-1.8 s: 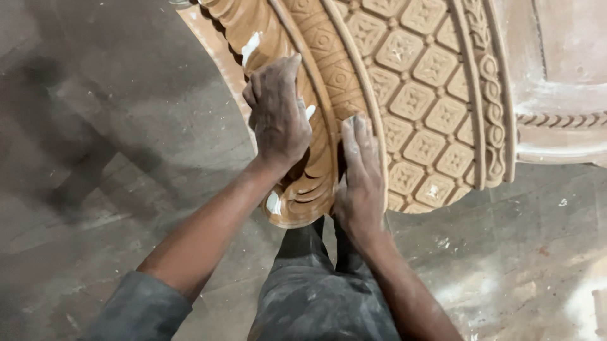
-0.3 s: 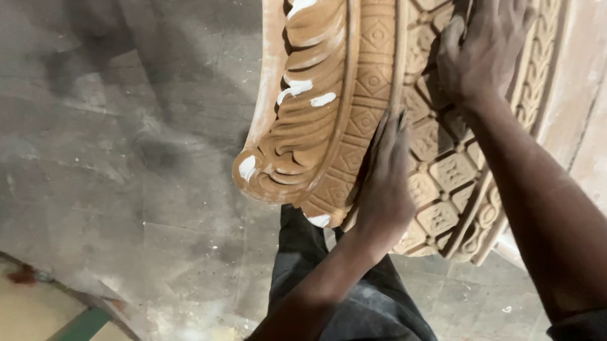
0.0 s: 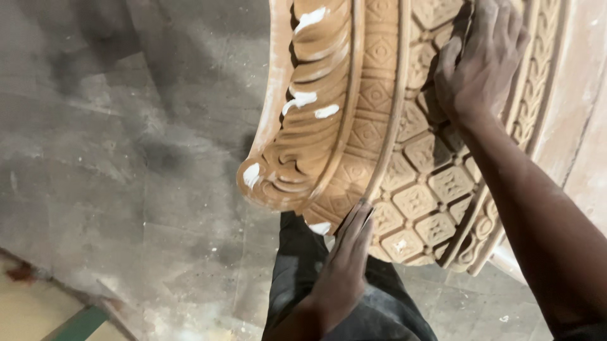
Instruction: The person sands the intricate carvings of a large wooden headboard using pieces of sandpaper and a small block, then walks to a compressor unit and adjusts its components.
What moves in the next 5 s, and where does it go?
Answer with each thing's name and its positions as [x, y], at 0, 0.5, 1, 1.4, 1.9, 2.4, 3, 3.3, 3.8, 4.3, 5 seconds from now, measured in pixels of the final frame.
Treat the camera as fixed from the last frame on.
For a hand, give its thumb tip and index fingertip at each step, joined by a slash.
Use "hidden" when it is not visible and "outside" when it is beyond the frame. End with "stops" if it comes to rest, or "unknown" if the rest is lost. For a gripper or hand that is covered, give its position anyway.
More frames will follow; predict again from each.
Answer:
small gray folded sandpaper: [364, 209] [407, 73] [405, 112] [403, 139] [375, 161] [345, 183] [351, 158] [373, 21] [372, 19] [369, 81] [339, 179]
left hand: [357, 254]/[373, 216] [410, 115]/[407, 69] [404, 144]/[416, 94] [385, 192]/[404, 148] [291, 282]/[316, 276] [326, 89]/[347, 69] [318, 80]/[328, 46] outside outside outside outside
right hand: [461, 45]/[482, 2] [484, 41]/outside [480, 42]/outside [476, 44]/outside [325, 283]/[312, 224] [326, 217]/[340, 183] [333, 183]/[360, 152] [358, 68]/[383, 16] [357, 59]/[377, 20] [326, 107]/[370, 79] [302, 192]/[339, 171]

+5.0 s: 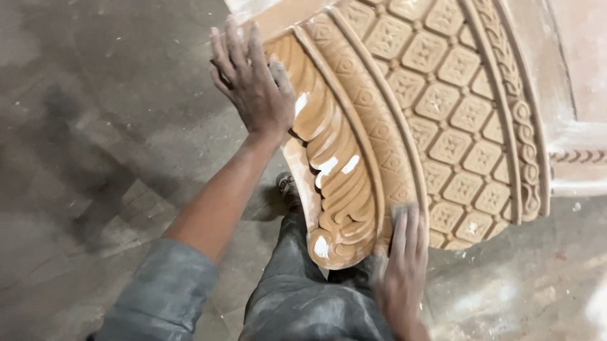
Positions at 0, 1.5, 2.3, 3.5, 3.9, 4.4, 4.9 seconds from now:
small gray folded sandpaper: [404, 212] [402, 244] [406, 261] [402, 239] [378, 165] [345, 64] [327, 20]
left hand: [273, 61]/[253, 25] [273, 55]/[247, 26] [296, 74]/[275, 38] [420, 269]/[415, 239] [417, 238]/[415, 208] [387, 88]/[360, 59] [376, 43]/[338, 20]
right hand: [380, 239]/[401, 206] [364, 260]/[403, 230] [413, 295]/[406, 261] [427, 67]/[423, 40] [432, 66]/[424, 40] [412, 46]/[410, 21] outside

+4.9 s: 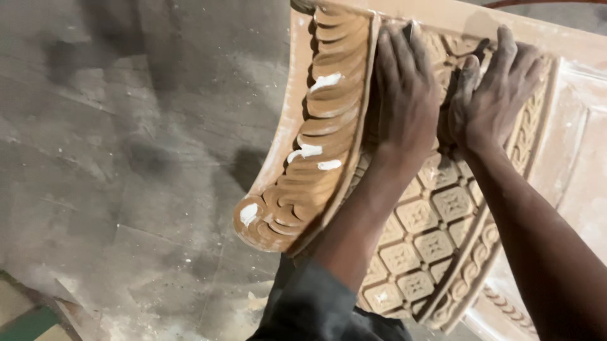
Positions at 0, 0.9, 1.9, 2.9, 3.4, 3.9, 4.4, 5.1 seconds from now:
small gray folded sandpaper: [402, 31] [397, 24] hidden hidden outside [397, 33] hidden hidden
left hand: [424, 84]/[411, 38] [405, 81]/[405, 30] [368, 213]/[384, 162] [395, 26]/[393, 39] [405, 35]/[384, 35] [406, 12]/[396, 27] [387, 20]/[382, 30] [379, 10]/[372, 28]

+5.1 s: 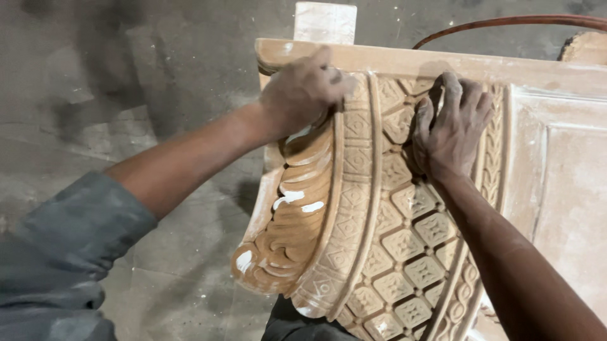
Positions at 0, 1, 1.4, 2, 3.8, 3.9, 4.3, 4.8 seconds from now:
small gray folded sandpaper: hidden [346, 82] [339, 81] [344, 70] [322, 230] [333, 164] [308, 255] [240, 321]
left hand: [335, 69]/[333, 83] [335, 67]/[342, 75] [347, 82]/[342, 74] [341, 58]/[325, 71] [301, 278]/[291, 270] [323, 210]/[338, 215] [290, 303]/[301, 309] [204, 340]/[203, 334]
right hand: [427, 103]/[449, 76] [421, 105]/[441, 77] [420, 105]/[440, 77] [424, 106]/[445, 76] [433, 118]/[459, 89] [433, 116]/[459, 90] [406, 173]/[442, 153] [374, 240]/[419, 230]

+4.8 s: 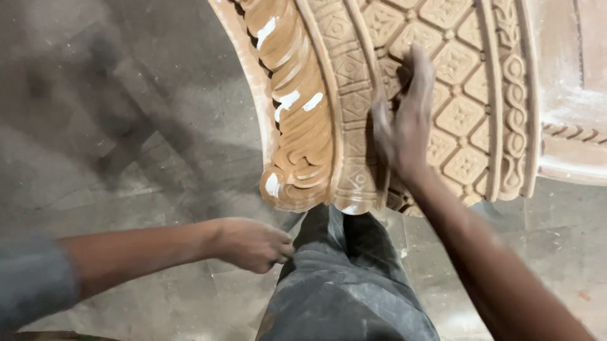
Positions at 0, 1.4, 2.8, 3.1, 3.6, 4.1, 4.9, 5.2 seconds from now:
small gray folded sandpaper: [290, 237] hidden [310, 141] outside [323, 151] [337, 97] outside outside
left hand: [262, 262]/[260, 258] [301, 129]/[307, 107] unknown
right hand: [381, 87]/[421, 40] [331, 274]/[329, 232] [297, 173]/[295, 126] [284, 54]/[288, 5] [304, 177]/[310, 142] [322, 106]/[323, 82] [288, 14]/outside outside

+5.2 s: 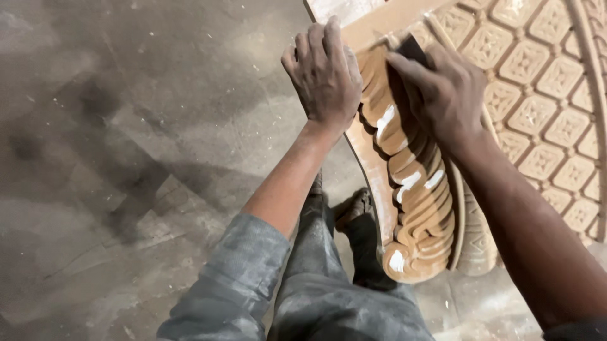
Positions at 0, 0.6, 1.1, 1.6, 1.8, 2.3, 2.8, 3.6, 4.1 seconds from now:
small gray folded sandpaper: [412, 52] [466, 176] [472, 194] [478, 284] [461, 252] [427, 157] [424, 144] [426, 180] [427, 200]
left hand: [340, 45]/[334, 16] [340, 40]/[336, 16] [339, 42]/[326, 16] [367, 88]/[374, 62] [376, 129]/[387, 99] [351, 20]/[338, 1] [339, 11]/[330, 11] [340, 9]/outside [336, 9]/[329, 3]
right hand: [404, 79]/[398, 61] [448, 196]/[453, 178] [457, 221]/[462, 205] [446, 284]/[490, 270] [440, 264]/[472, 240] [418, 189]/[425, 154] [379, 179]/[411, 129] [327, 132]/[348, 75] [384, 244]/[423, 201]

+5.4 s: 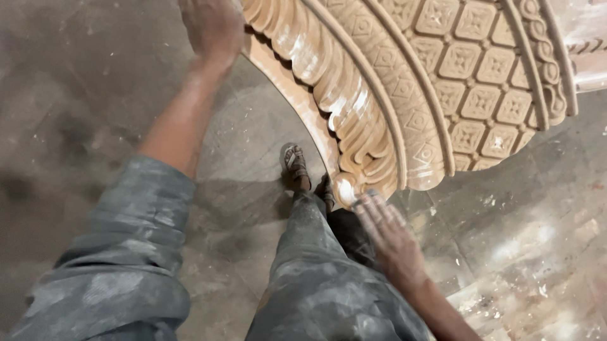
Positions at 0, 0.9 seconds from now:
small gray folded sandpaper: [370, 198] [352, 197]
left hand: outside [309, 106]/[295, 75]
right hand: [378, 229]/[350, 197] [354, 235]/[339, 206]

